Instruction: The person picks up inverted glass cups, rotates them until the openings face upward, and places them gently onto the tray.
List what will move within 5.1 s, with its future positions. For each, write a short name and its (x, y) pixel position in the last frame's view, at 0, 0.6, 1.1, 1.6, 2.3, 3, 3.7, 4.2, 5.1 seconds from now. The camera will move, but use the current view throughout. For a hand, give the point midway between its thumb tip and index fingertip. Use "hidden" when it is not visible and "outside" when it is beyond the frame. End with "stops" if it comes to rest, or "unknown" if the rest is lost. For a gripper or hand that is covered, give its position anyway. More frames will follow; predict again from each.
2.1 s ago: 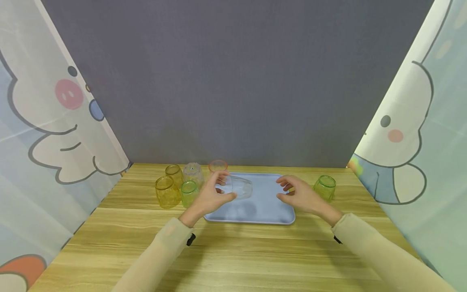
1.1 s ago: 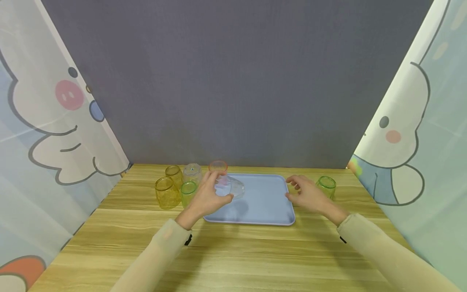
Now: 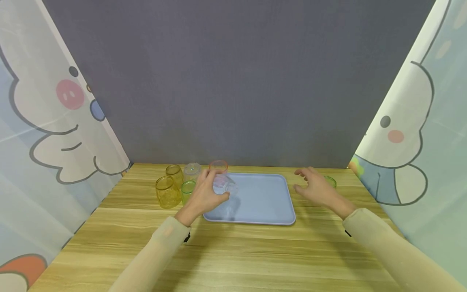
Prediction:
clear glass cup: (225, 187) (223, 188) (222, 189) (220, 190) (219, 191) (218, 193) stops
right hand: (297, 182) (300, 180) (303, 178) (306, 176) (314, 175) (320, 179) (323, 181) stops

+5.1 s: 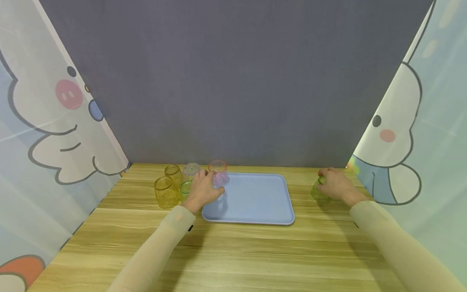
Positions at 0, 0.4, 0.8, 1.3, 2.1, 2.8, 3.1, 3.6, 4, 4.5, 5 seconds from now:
green glass cup: (322, 190) (321, 189) (321, 190) (321, 189) (319, 189) (313, 187) (308, 188) (302, 188) (298, 188) (291, 188) (284, 188)
left hand: (217, 183) (218, 182) (218, 181) (218, 181) (218, 181) (218, 181) (218, 181) (217, 182) (218, 181) (221, 182) (227, 182)
right hand: (322, 182) (322, 181) (322, 182) (321, 182) (321, 182) (316, 180) (312, 180) (306, 180) (300, 181) (295, 182) (290, 180)

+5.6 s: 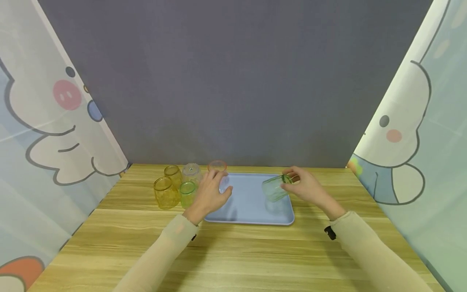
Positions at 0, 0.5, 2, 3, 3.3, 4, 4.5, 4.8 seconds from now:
green glass cup: (277, 187) (272, 186) (264, 184) (259, 184) (258, 185) (254, 186) stops
left hand: (228, 183) (230, 183) (236, 182) (241, 182) stops
right hand: (283, 181) (281, 180) (276, 179) (270, 181) (269, 183) (266, 184) stops

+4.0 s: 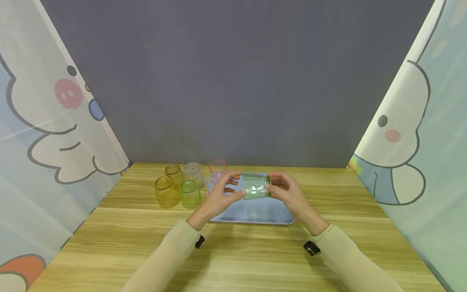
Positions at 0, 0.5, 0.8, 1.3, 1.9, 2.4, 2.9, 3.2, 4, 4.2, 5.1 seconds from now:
right hand: (267, 184) (266, 184) (266, 184) (265, 184) (265, 184) (264, 183) (264, 183) (265, 184) (270, 187) (271, 191) (272, 202)

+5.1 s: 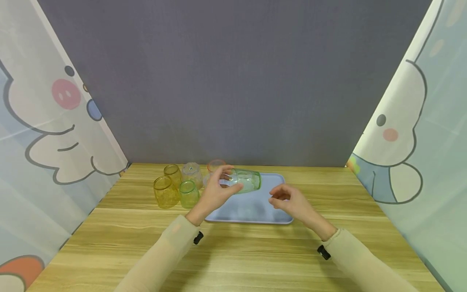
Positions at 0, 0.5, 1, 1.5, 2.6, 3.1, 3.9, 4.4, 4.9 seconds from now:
green glass cup: (246, 181) (244, 178) (242, 176) (240, 175) (236, 172) (234, 171) (233, 168) stops
left hand: (238, 177) (237, 176) (237, 174) (236, 173) (234, 170) (234, 169) (233, 166) stops
right hand: (271, 202) (271, 207) (271, 213) (273, 217) (274, 223) (277, 227) (279, 228) stops

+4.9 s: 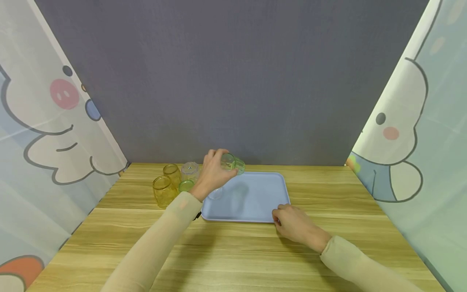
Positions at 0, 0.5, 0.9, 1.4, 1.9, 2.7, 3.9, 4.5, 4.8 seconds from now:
green glass cup: (232, 164) (233, 163) (233, 163) (234, 163) (233, 164) (233, 171) (234, 174) stops
left hand: (232, 162) (234, 162) (233, 161) (235, 160) (236, 161) (237, 170) (239, 173) stops

